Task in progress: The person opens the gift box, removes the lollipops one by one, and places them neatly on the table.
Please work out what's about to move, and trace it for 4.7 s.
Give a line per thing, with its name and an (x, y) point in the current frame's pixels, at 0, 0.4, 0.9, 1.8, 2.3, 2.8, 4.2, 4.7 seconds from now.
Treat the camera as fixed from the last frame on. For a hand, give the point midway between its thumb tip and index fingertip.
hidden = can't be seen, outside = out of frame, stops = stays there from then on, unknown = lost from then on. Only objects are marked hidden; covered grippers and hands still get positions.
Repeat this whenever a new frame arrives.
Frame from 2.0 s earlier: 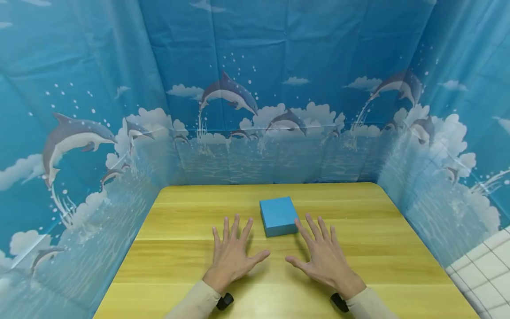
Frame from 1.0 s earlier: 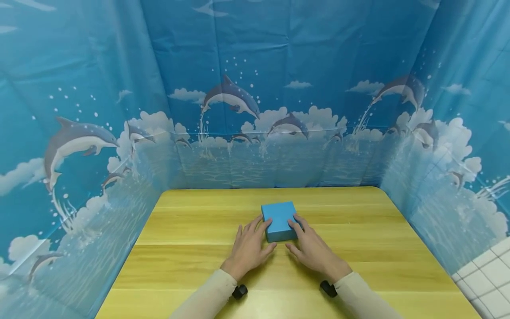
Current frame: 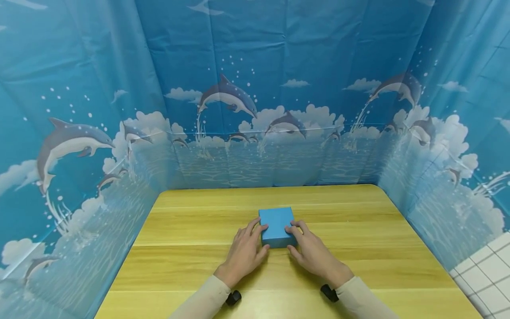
blue square box lid: (277, 223) (277, 226) (276, 231) (277, 240) (277, 244) stops
blue gift box base: (279, 245) (277, 247) (277, 253) (278, 264) (278, 273) (279, 283) (278, 288) (278, 288)
left hand: (276, 235) (276, 238) (274, 242) (273, 251) (272, 255) (273, 258) (273, 253) (273, 251)
right hand: (294, 238) (294, 241) (294, 246) (295, 255) (295, 259) (296, 261) (299, 252) (298, 250)

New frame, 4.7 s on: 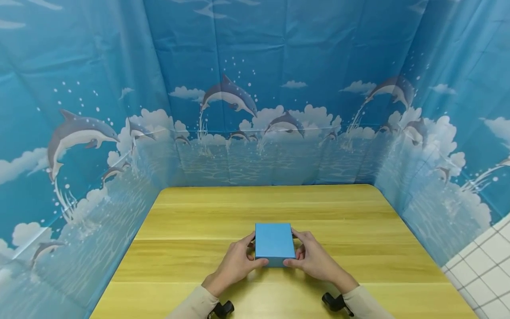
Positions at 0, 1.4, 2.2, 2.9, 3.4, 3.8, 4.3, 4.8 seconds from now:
blue square box lid: (274, 240) (275, 231) (265, 220) (251, 214) (241, 214) (232, 216) (222, 221) (221, 228)
left hand: (271, 245) (270, 234) (261, 223) (245, 216) (235, 214) (226, 216) (218, 222) (214, 232)
right hand: (295, 244) (295, 234) (288, 223) (275, 222) (265, 221) (255, 224) (245, 230) (240, 239)

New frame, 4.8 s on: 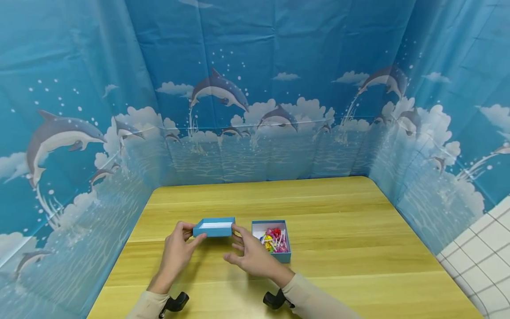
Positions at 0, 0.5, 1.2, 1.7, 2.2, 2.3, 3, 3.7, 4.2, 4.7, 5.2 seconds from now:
left hand: (208, 232) (209, 238) (232, 236) (257, 233) (270, 235) (270, 236) (270, 243) stops
right hand: (235, 238) (233, 247) (248, 233) (272, 229) (279, 236) (278, 237) (274, 245) (265, 247) (263, 250) stops

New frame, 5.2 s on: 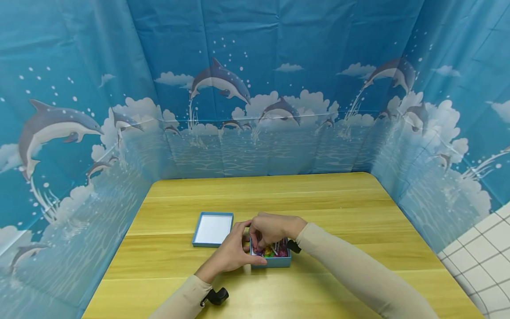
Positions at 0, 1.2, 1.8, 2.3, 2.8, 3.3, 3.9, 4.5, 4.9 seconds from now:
red, white and blue lollipop: (258, 249) (258, 241) (265, 231) (274, 224) (283, 219) (292, 218) (296, 221) stops
right hand: (264, 249) (263, 242) (271, 232) (279, 224) (287, 219) (297, 219) (301, 221) stops

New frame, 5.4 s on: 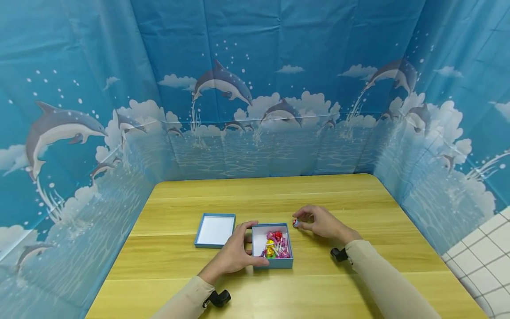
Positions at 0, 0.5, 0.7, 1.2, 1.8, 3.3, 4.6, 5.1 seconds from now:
right hand: (303, 222) (301, 220) (299, 220) (290, 222) (278, 231) (272, 251) stops

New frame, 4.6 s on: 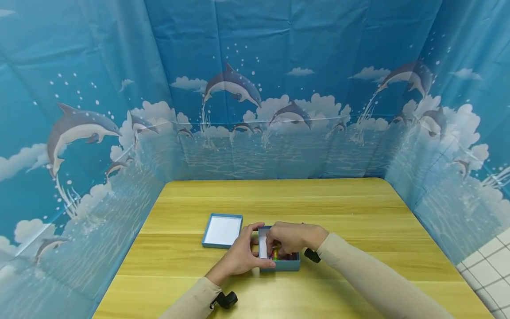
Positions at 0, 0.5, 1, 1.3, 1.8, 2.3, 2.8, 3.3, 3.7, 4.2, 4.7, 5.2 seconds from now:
yellow lollipop: (275, 253) (274, 251) (270, 247) (269, 244) (269, 238) (266, 230) (268, 226) (275, 223) (284, 221) (293, 224) (302, 225) (307, 229)
right hand: (282, 255) (280, 252) (276, 247) (275, 245) (275, 240) (272, 232) (274, 227) (281, 225) (290, 223) (299, 225) (307, 226) (313, 230)

